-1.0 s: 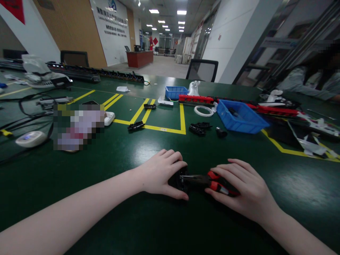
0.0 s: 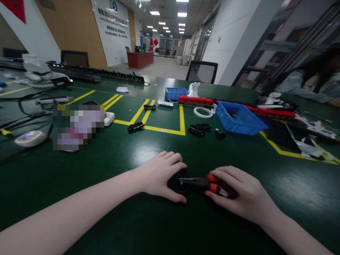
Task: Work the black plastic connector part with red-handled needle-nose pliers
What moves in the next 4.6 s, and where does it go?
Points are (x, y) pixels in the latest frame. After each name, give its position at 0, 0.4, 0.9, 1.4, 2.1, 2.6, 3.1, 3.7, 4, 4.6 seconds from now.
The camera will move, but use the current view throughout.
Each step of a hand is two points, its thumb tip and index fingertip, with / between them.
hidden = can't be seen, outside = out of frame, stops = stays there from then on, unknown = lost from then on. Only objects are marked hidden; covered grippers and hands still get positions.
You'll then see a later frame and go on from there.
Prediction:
black plastic connector part: (179, 182) (180, 182) (180, 183) (179, 182) (179, 181) (179, 182) (178, 175) stops
left hand: (183, 203)/(187, 168) (184, 203)/(191, 167) (185, 204)/(194, 169) (185, 203)/(192, 166) (183, 202)/(190, 167) (184, 209)/(195, 164) (179, 184)/(182, 168) (181, 187)/(180, 172) stops
right hand: (210, 188)/(209, 176) (210, 189)/(211, 175) (212, 189)/(211, 175) (210, 188)/(210, 175) (210, 188)/(210, 175) (210, 189)/(210, 175) (213, 189)/(213, 175) (217, 185)/(215, 171) (213, 187)/(212, 173) (213, 189)/(211, 174)

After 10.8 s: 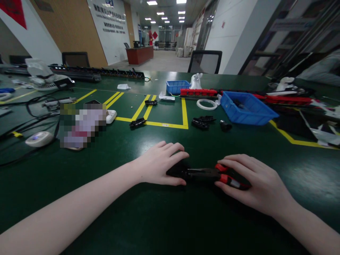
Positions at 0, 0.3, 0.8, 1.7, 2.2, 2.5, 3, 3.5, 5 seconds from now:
red-handled needle-nose pliers: (219, 175) (225, 171) (221, 162) (210, 150) (211, 154) (209, 156) (208, 158) (209, 155) (208, 159)
black plastic connector part: (178, 171) (182, 175) (182, 175) (185, 166) (186, 167) (186, 170) stops
right hand: (219, 179)/(219, 163) (223, 178)/(225, 159) (219, 166)/(218, 149) (213, 148)/(204, 140) (216, 148)/(205, 145) (214, 149)/(204, 148) (212, 152)/(203, 151) (213, 149)/(203, 148) (211, 151)/(203, 151)

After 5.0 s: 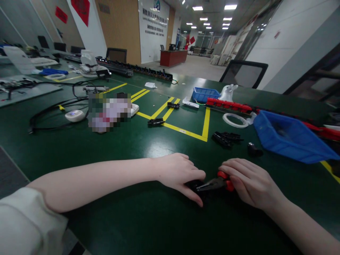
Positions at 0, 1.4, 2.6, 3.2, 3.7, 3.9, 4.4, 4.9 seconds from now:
red-handled needle-nose pliers: (224, 182) (227, 180) (227, 177) (227, 176) (232, 171) (231, 173) (229, 176) (223, 176)
black plastic connector part: (196, 186) (195, 185) (193, 177) (193, 176) (194, 174) (193, 175) stops
left hand: (201, 209)/(194, 182) (199, 203)/(203, 181) (188, 176)/(201, 175) (193, 200)/(207, 152) (194, 194)/(206, 157) (196, 196)/(205, 155) (201, 192)/(200, 157) (204, 200)/(195, 166)
right hand: (230, 175)/(220, 172) (233, 175)/(221, 168) (234, 176)/(224, 163) (225, 173)/(227, 163) (228, 169)/(229, 160) (228, 169)/(228, 161) (225, 183)/(224, 163) (229, 176)/(221, 164)

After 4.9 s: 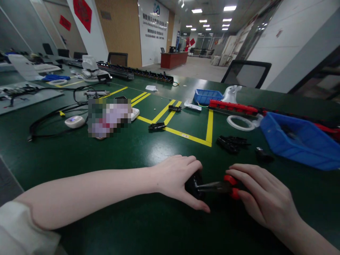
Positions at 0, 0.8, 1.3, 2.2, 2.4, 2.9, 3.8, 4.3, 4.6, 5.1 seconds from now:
black plastic connector part: (194, 184) (196, 187) (195, 188) (195, 190) (194, 189) (195, 188) (195, 190) stops
left hand: (209, 215)/(199, 175) (208, 218)/(201, 176) (205, 216)/(203, 173) (207, 216)/(200, 178) (207, 216)/(199, 178) (208, 216)/(197, 178) (207, 225)/(201, 180) (205, 224)/(201, 180) (206, 227)/(201, 181) (207, 223)/(200, 181)
right hand: (236, 187)/(226, 173) (237, 182)/(226, 175) stops

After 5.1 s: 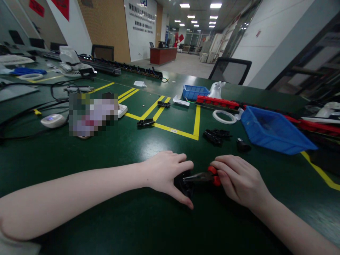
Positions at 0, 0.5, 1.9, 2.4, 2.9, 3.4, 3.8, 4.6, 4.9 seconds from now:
red-handled needle-nose pliers: (212, 176) (213, 176) (214, 176) (218, 177) stops
left hand: (193, 209)/(188, 173) (194, 210)/(186, 173) (192, 205)/(187, 174) (192, 198)/(187, 174) stops

